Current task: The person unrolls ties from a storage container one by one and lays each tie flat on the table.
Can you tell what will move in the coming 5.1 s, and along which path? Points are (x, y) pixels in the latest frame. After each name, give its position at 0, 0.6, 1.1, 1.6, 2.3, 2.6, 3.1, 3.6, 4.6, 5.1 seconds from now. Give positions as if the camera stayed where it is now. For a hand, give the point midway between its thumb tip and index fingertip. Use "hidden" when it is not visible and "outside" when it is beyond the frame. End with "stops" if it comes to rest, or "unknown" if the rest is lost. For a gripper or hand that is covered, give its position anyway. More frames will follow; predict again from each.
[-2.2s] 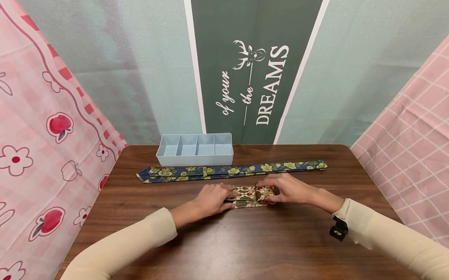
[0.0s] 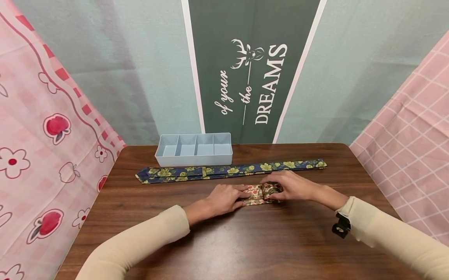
left hand: (255, 201) (248, 199) (245, 199) (244, 199) (240, 199) (240, 199) (250, 192) (263, 197) (254, 197) (247, 197)
right hand: (270, 191) (275, 190) (280, 194) (283, 192) (289, 190) (293, 190) (290, 190) (287, 188) (291, 188) (293, 189)

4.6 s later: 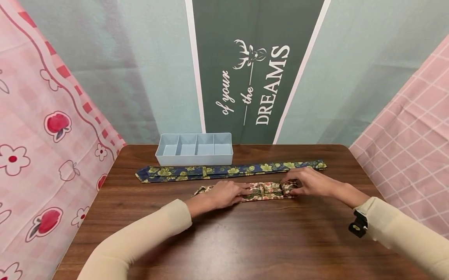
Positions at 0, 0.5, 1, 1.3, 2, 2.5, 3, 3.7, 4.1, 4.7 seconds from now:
cream floral patterned tie: (255, 191) (251, 191) (249, 191) (247, 191) (246, 191) (252, 191) (265, 190) (262, 190) (257, 190) (254, 191)
left hand: (254, 198) (247, 198) (245, 198) (243, 198) (241, 198) (255, 191) (266, 195) (263, 196) (259, 197) (255, 197)
right hand: (292, 189) (293, 190) (293, 190) (294, 188) (298, 189) (296, 189) (294, 186) (300, 188) stops

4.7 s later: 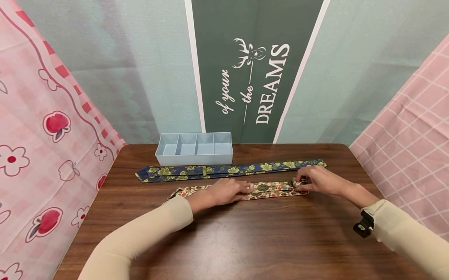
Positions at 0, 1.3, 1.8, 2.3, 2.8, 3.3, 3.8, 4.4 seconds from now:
cream floral patterned tie: (254, 191) (244, 190) (249, 189) (263, 189) (265, 189) (262, 189) (256, 189) (251, 188)
left hand: (255, 196) (243, 196) (250, 195) (267, 193) (267, 195) (263, 195) (257, 195) (252, 195)

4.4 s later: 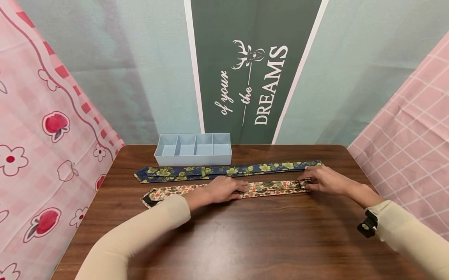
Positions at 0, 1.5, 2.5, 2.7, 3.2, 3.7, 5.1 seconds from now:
cream floral patterned tie: (250, 189) (264, 188) (263, 187) (262, 188) (260, 187) (257, 187) (254, 187)
left hand: (251, 195) (267, 193) (266, 193) (264, 194) (262, 193) (259, 193) (256, 193)
right hand: (307, 185) (310, 185) (313, 184) (314, 185) (315, 184) (318, 185) (325, 183)

